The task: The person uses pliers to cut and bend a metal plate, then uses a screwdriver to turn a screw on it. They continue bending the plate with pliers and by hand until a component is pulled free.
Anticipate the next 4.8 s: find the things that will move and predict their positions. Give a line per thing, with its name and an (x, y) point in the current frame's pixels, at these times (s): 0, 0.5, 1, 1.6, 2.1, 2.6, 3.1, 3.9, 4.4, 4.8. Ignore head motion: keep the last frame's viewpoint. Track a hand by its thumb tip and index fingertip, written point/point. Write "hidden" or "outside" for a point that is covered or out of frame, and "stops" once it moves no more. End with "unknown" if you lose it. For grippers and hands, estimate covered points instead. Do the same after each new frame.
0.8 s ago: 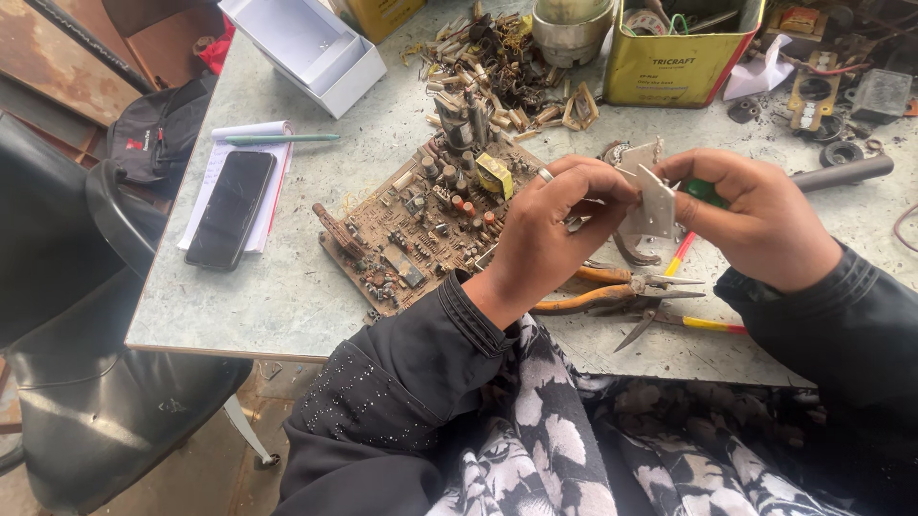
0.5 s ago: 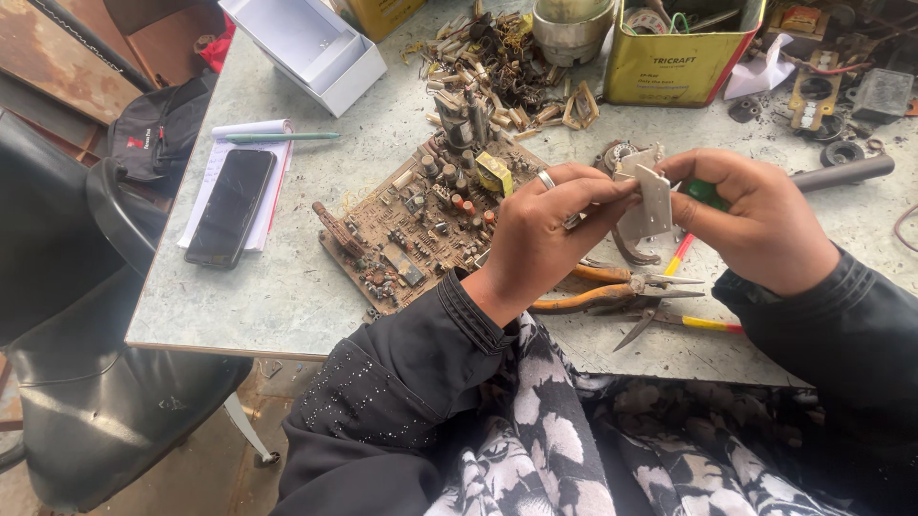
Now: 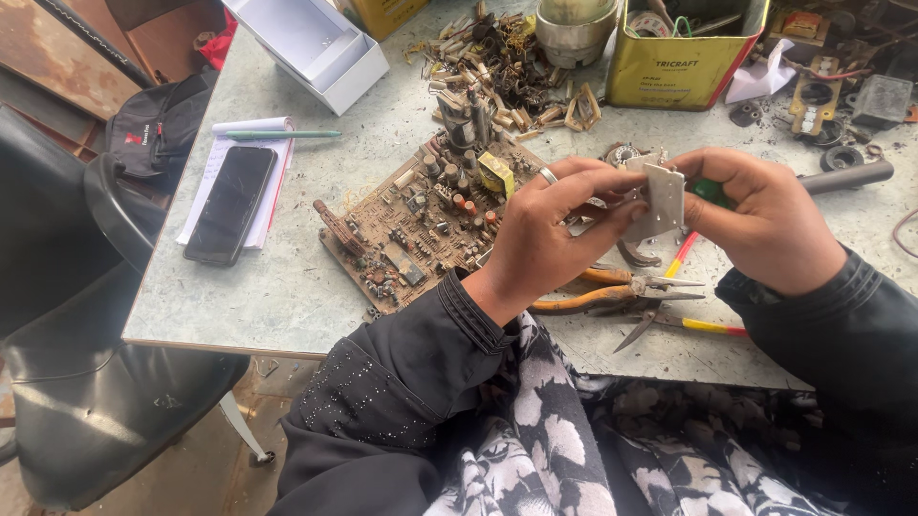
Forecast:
bent metal heat sink plate: (656, 196) (649, 197) (652, 195) (644, 194) (640, 198) (639, 204) (633, 214) (646, 204) (653, 204) (653, 198)
green-handled screwdriver: (707, 191) (719, 203) (723, 199) (720, 197) (713, 199) (701, 204) (696, 209) (709, 201) stops
left hand: (626, 208)/(639, 178) (633, 204)/(638, 182) (631, 208)/(637, 188) (627, 205)/(633, 183) (624, 212)/(627, 180) (625, 212)/(620, 180) (625, 208)/(620, 192) (618, 194)/(621, 180) (634, 215)/(627, 183) (627, 211)/(629, 183)
right hand: (672, 205)/(656, 184) (663, 203)/(670, 173) (665, 202)/(661, 187) (660, 204)/(659, 185) (662, 206)/(652, 182) (657, 212)/(649, 188) (651, 219)/(647, 197) (666, 213)/(661, 186) stops

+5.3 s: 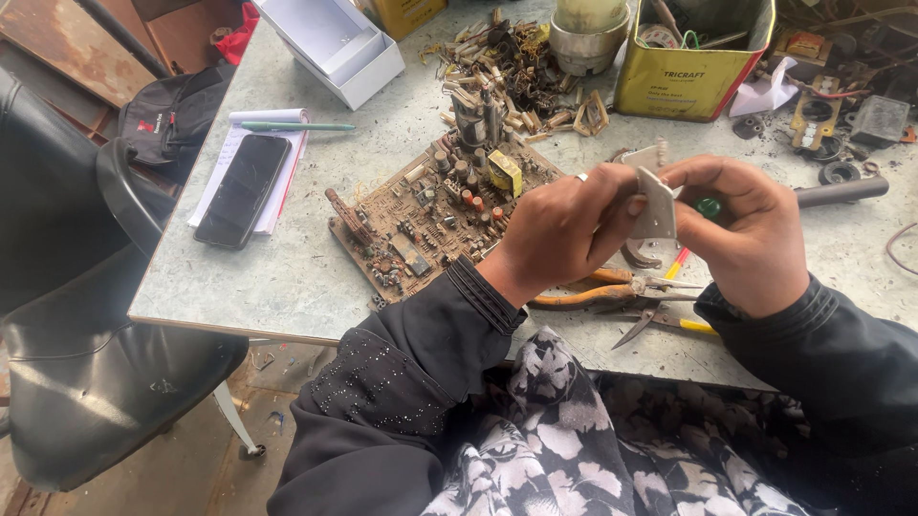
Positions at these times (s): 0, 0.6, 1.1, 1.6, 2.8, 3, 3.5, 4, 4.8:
green-handled screwdriver: (707, 208) (706, 210) (708, 204) (705, 204) (701, 190) (714, 179) (755, 161) (841, 116) hidden
small black electronic component: hidden hidden hidden hidden hidden (658, 169) (696, 157) (771, 112) hidden
left hand: (629, 212)/(625, 183) (636, 208)/(629, 178) (637, 205)/(628, 174) (634, 190)/(626, 176) (616, 173)/(632, 175) (608, 168)/(626, 177) (614, 174)/(607, 174) (619, 197)/(626, 176) (625, 209)/(630, 182)
right hand: (664, 210)/(660, 185) (664, 210)/(657, 185) (672, 209)/(662, 184) (665, 207)/(657, 187) (665, 190)/(656, 162) (679, 183)/(660, 165) (717, 160)/(699, 135) (790, 122)/(782, 108) outside

